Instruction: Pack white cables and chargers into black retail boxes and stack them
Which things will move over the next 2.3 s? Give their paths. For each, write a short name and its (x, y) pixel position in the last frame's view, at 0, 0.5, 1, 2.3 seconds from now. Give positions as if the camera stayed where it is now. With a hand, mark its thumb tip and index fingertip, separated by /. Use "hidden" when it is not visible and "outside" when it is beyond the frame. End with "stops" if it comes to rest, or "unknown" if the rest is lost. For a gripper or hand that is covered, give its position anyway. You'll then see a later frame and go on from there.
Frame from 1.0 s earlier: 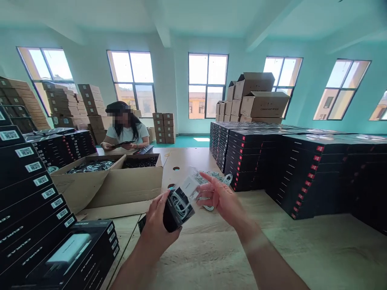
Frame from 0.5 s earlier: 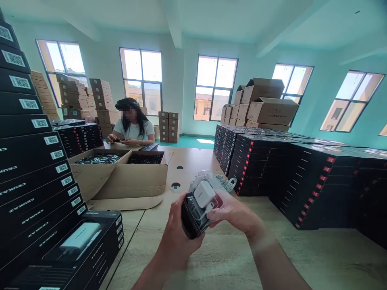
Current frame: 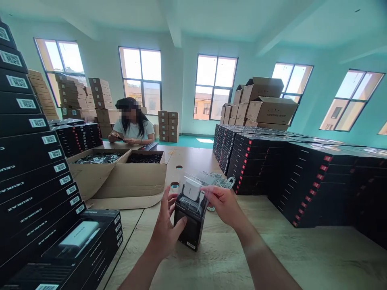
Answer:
left hand: (184, 213)/(169, 187) (186, 212)/(190, 202) (179, 209)/(182, 206) (183, 209)/(186, 207)
right hand: (203, 192)/(196, 194) (203, 190)/(199, 190) (200, 201)/(204, 206) (202, 210)/(196, 204)

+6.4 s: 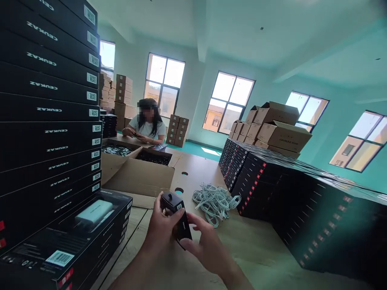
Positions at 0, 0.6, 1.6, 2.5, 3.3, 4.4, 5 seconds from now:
black retail box: (177, 219) (180, 224) (171, 221) (154, 229) stops
clear tray with white charger: hidden hidden hidden (206, 266) outside stops
coiled white cable: hidden hidden hidden hidden (232, 193) (215, 233) (218, 236)
left hand: (184, 206)/(166, 192) (189, 235)/(200, 206) (186, 225)/(194, 203) (193, 230)/(195, 210) (202, 229)/(203, 225) (214, 231)/(206, 251) (218, 233)/(210, 253)
right hand: (183, 239)/(183, 214) (199, 234)/(193, 206) (206, 220)/(196, 219) (208, 228)/(207, 233) (240, 197)/(238, 202) (220, 234)/(217, 236) (226, 232)/(219, 240)

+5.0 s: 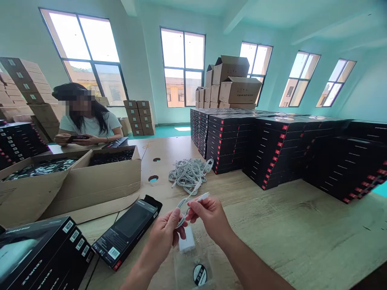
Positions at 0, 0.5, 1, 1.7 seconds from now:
left hand: (185, 207)/(185, 225) (183, 208)/(182, 225) (186, 210)/(182, 230) (191, 218)/(185, 225)
right hand: (189, 203)/(187, 211) (203, 191)/(196, 194) (202, 199)/(196, 195) (190, 201)/(190, 209)

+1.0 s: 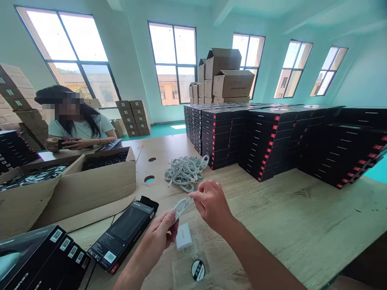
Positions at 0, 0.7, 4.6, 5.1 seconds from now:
clear tray with white charger: (189, 254) (189, 254) hidden (169, 212)
coiled white cable: (181, 208) (179, 208) hidden (170, 226)
left hand: (179, 209)/(176, 229) (184, 217)/(179, 224) unknown
right hand: (196, 196)/(189, 194) (182, 200)/(183, 208) unknown

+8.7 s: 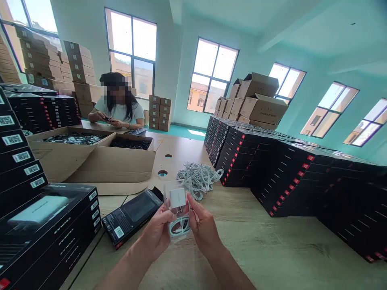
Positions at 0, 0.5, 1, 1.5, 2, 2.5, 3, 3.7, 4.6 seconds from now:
black retail box: (132, 217) (132, 217) (132, 217) (142, 216) (155, 214) (149, 216) (167, 222) (188, 216) (188, 218)
clear tray with white charger: (178, 211) (180, 210) (191, 234) (196, 198) (202, 189) (196, 199) (206, 210) hidden hidden
coiled white cable: (179, 226) (180, 228) (184, 254) (185, 201) (188, 191) (184, 204) (194, 217) hidden hidden
left hand: (179, 219)/(185, 194) (178, 219)/(186, 198) (187, 225)/(194, 208) (164, 220)/(168, 194) (175, 223)/(179, 189) (172, 221)/(178, 188) (187, 234)/(194, 194) (186, 212)/(180, 194) (182, 205)/(188, 206)
right hand: (190, 210)/(187, 193) (187, 217)/(189, 197) (207, 204)/(201, 193) (216, 196)/(215, 187) (220, 196)/(222, 183) (217, 200)/(216, 186) (203, 227)/(198, 212) (216, 199)/(215, 197) (206, 209)/(200, 208)

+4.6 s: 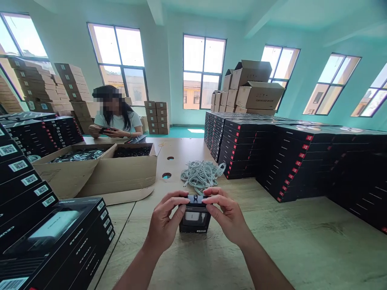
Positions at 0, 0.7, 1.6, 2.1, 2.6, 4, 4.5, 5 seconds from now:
black retail box: (195, 215) (189, 224) (125, 245) (44, 245) (52, 216) stops
black retail box: hidden hidden hidden hidden hidden (176, 206) (173, 209) (182, 215)
left hand: (183, 204)/(190, 204) (178, 196)/(176, 190) unknown
right hand: (207, 205)/(201, 204) (202, 210)/(199, 189) (142, 218)/(155, 191) (54, 230)/(51, 219) unknown

